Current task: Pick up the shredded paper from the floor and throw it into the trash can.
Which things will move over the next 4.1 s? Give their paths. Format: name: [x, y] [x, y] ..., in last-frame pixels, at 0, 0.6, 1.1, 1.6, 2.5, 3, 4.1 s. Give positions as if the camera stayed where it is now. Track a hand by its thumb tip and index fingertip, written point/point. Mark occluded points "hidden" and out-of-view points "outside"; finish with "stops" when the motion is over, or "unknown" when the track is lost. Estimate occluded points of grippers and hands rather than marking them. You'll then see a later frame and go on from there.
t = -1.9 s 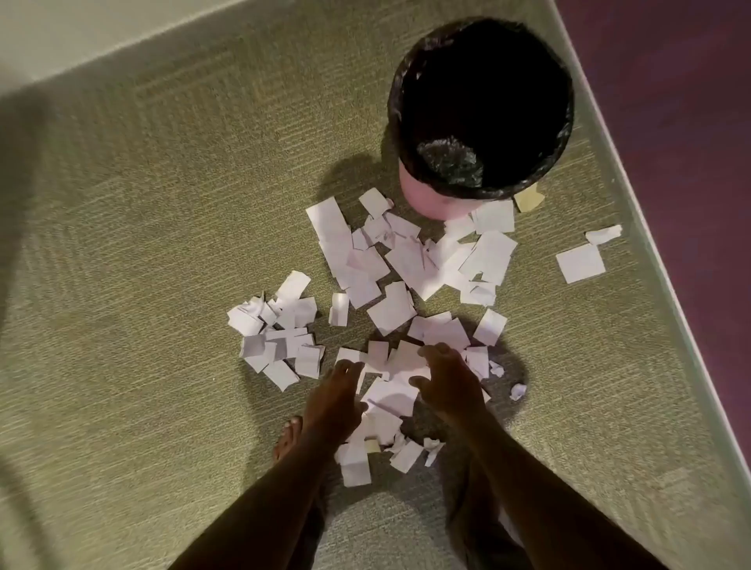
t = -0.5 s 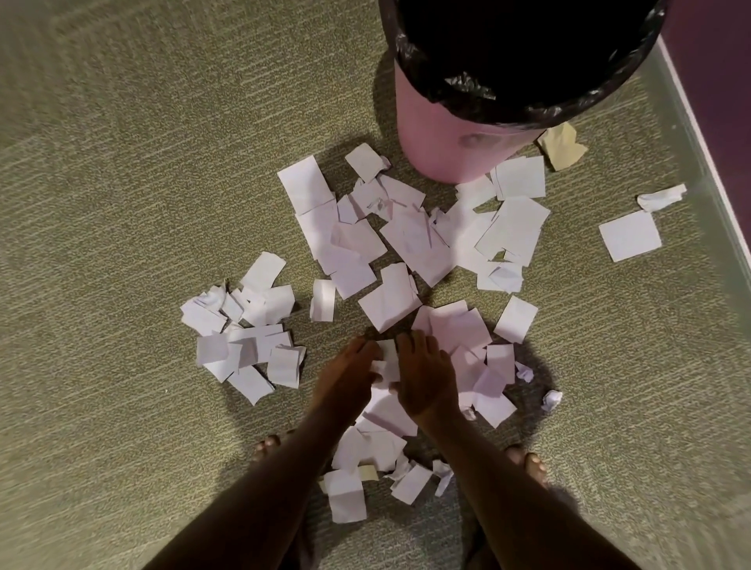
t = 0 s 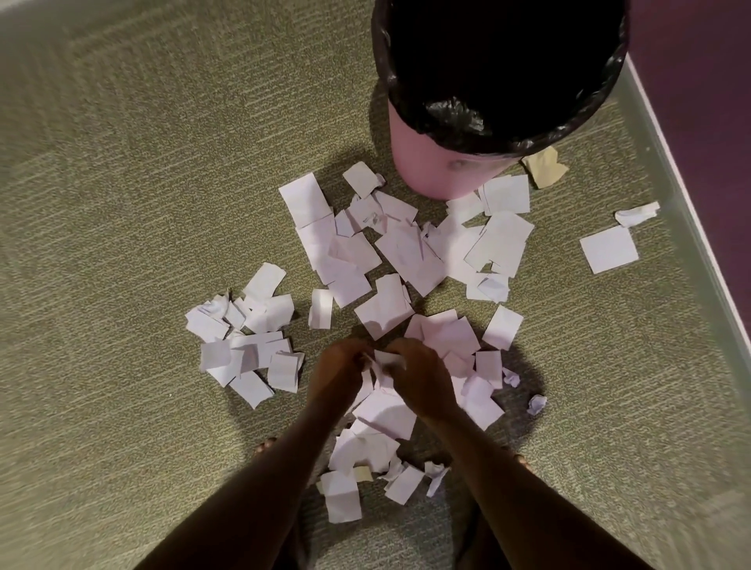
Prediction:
bunch of white paper scraps: [383, 364] [412, 297] [478, 144] [463, 103] stops
bunch of white paper scraps: [446, 333] [446, 333] [446, 333] [446, 333] [429, 326] [429, 330] [517, 85]
left hand: [359, 360]/[372, 359] [378, 254]/[378, 259] [440, 47]/[426, 58] [438, 81]/[403, 70] [405, 325]/[394, 277] [396, 318]/[389, 302] [495, 42]/[502, 74]
right hand: [386, 362]/[388, 360] [460, 257]/[471, 245] [611, 63]/[613, 59] [601, 104]/[610, 99] [438, 361]/[448, 310] [453, 340]/[455, 332] [566, 78]/[559, 73]

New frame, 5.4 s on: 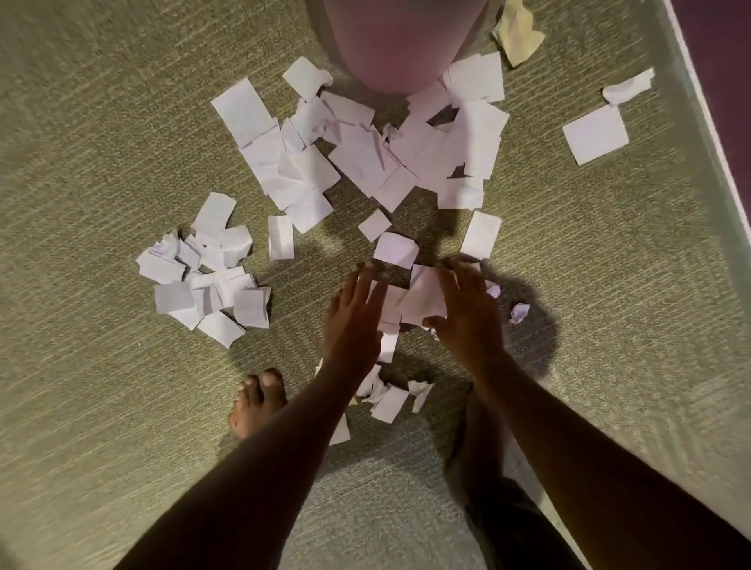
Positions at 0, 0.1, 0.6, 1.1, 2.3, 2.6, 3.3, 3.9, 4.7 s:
bunch of white paper scraps: [402, 304] [403, 303] [400, 306] [400, 308] [384, 288] [393, 235] outside outside outside
left hand: [377, 331]/[382, 273] [375, 331]/[381, 270] [371, 332]/[374, 283] [372, 325]/[374, 286] [347, 291]/[338, 279] [355, 233]/[343, 219] outside outside [223, 251]/[181, 284]
right hand: [425, 325]/[443, 268] [422, 321]/[440, 267] [427, 321]/[435, 275] [424, 326]/[431, 278] [415, 283]/[438, 256] [426, 210]/[444, 190] outside outside [486, 251]/[494, 250]

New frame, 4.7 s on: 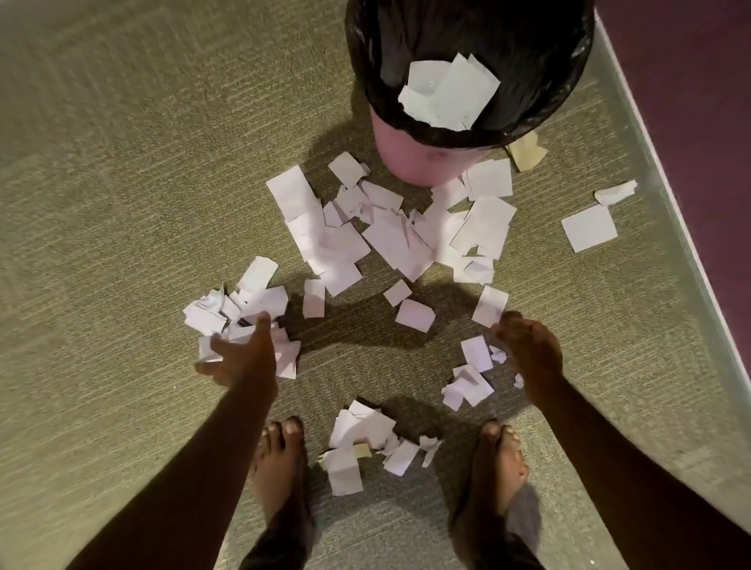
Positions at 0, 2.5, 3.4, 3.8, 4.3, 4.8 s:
bunch of white paper scraps: [370, 445] [387, 393] [474, 222] [476, 126] [439, 105] [439, 105]
left hand: [268, 314]/[225, 338] [367, 392]/[350, 380] [459, 223]/[462, 195] [466, 85]/[451, 67] [367, 200]/[360, 183] [328, 331]/[306, 308]
right hand: [496, 326]/[502, 325] [406, 388]/[414, 382] [518, 203]/[531, 173] [546, 61]/[535, 78] [543, 182]/[545, 172] [490, 342]/[501, 313]

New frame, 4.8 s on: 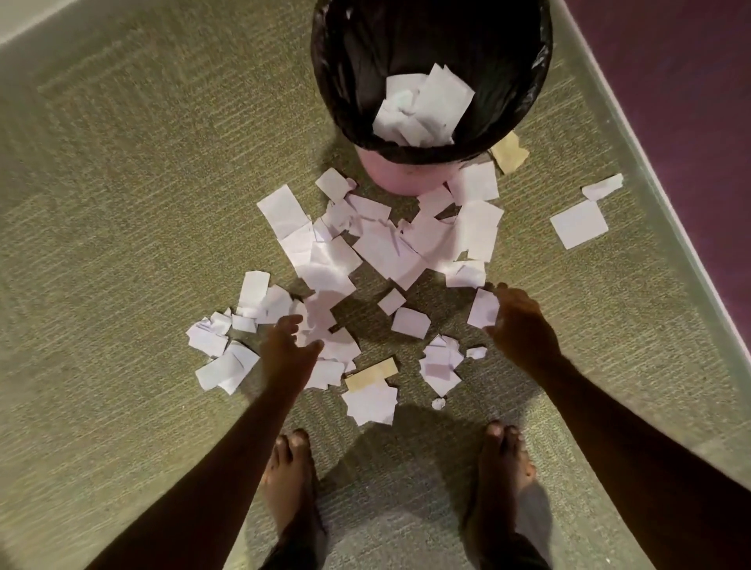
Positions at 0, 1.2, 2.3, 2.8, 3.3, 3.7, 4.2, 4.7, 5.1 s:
bunch of white paper scraps: [330, 344] [332, 337] [390, 354] [392, 356] [405, 307] [429, 136] [410, 111] stops
left hand: [323, 344]/[301, 323] [326, 318]/[331, 307] [349, 360]/[342, 324] [353, 349]/[351, 340] [377, 300]/[370, 300] [384, 120]/[394, 125] [346, 48]/[385, 83] [344, 174]/[362, 185] [359, 349]/[361, 340]
right hand: [484, 345]/[494, 316] [409, 341]/[409, 312] [441, 389]/[450, 337] [449, 373]/[447, 352] [430, 316]/[448, 316] [449, 140]/[447, 123] [439, 122]/[455, 101] [465, 192]/[471, 176] [475, 330]/[473, 335]

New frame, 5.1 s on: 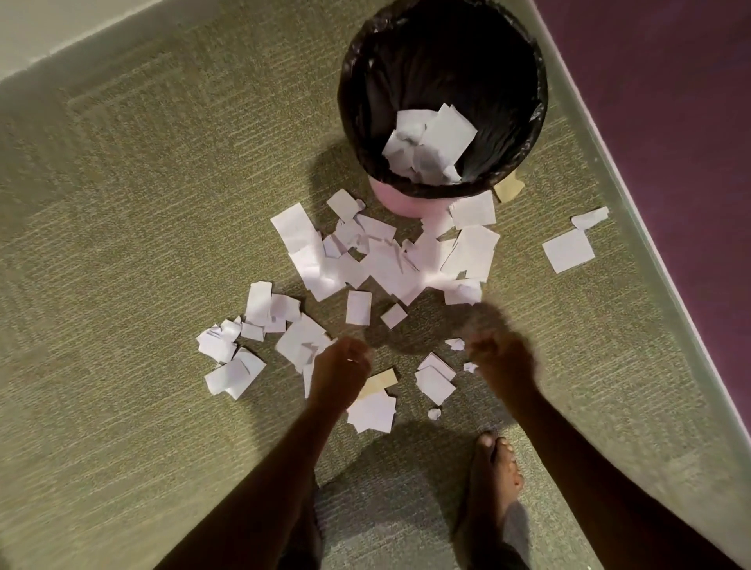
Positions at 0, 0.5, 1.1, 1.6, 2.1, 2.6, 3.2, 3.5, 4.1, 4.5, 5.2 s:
bunch of white and tan paper scraps: [373, 403] [373, 403] [383, 402] [379, 403] [380, 403] [394, 397] [395, 373] [399, 308] [429, 152] [421, 145] [421, 145]
left hand: [365, 360]/[367, 352] [370, 397]/[369, 369] [369, 378]/[379, 367] [369, 392]/[364, 364] [377, 403]/[367, 367] [374, 414]/[366, 401] [377, 372]/[372, 372] [394, 301]/[386, 290] [410, 57]/[448, 90] [367, 74]/[414, 119] [384, 335]/[374, 340]
right hand: [472, 346]/[471, 351] [476, 382]/[469, 355] [474, 371]/[466, 354] [465, 365]/[453, 350] [457, 379]/[447, 371] [431, 412]/[440, 384] [418, 380]/[422, 366] [420, 317]/[424, 302] [477, 109]/[458, 108] [490, 105]/[465, 112] [452, 322]/[452, 342]

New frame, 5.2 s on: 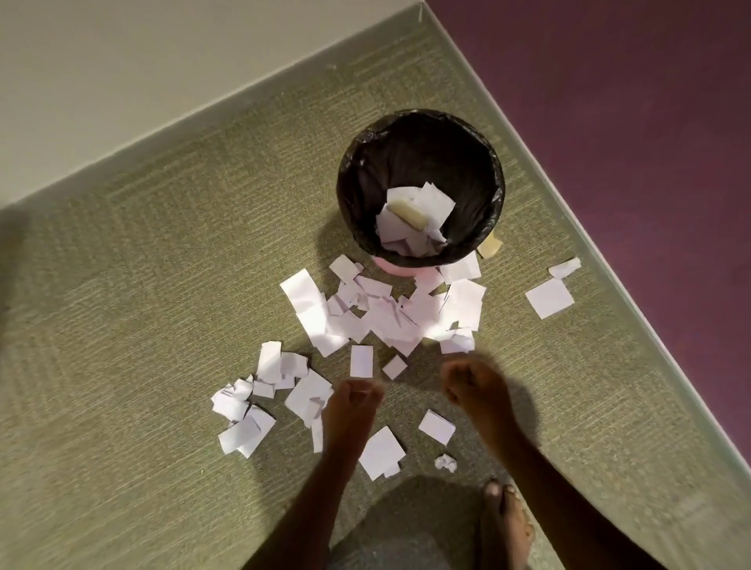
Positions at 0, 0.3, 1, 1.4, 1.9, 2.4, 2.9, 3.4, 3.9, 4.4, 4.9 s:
small bunch of white paper scraps: [381, 454] [381, 454] [394, 448] [402, 431] [397, 431] [404, 322] [412, 220] [405, 224] stops
left hand: [385, 388]/[376, 392] [393, 461]/[368, 420] [397, 476]/[378, 433] [376, 441]/[378, 428] [375, 438]/[365, 421] [410, 316]/[407, 305] [416, 216]/[429, 219] [386, 265]/[397, 269] [309, 418]/[315, 422] [284, 426]/[257, 437] [257, 404]/[223, 418]
right hand: [444, 372]/[446, 391] [433, 443]/[444, 435] [442, 478]/[437, 447] [437, 433]/[447, 407] [432, 435]/[436, 433] [428, 327]/[431, 336] [440, 216]/[445, 210] [467, 282]/[468, 276] [437, 378]/[433, 382] [370, 405]/[369, 382] [324, 430]/[305, 423]

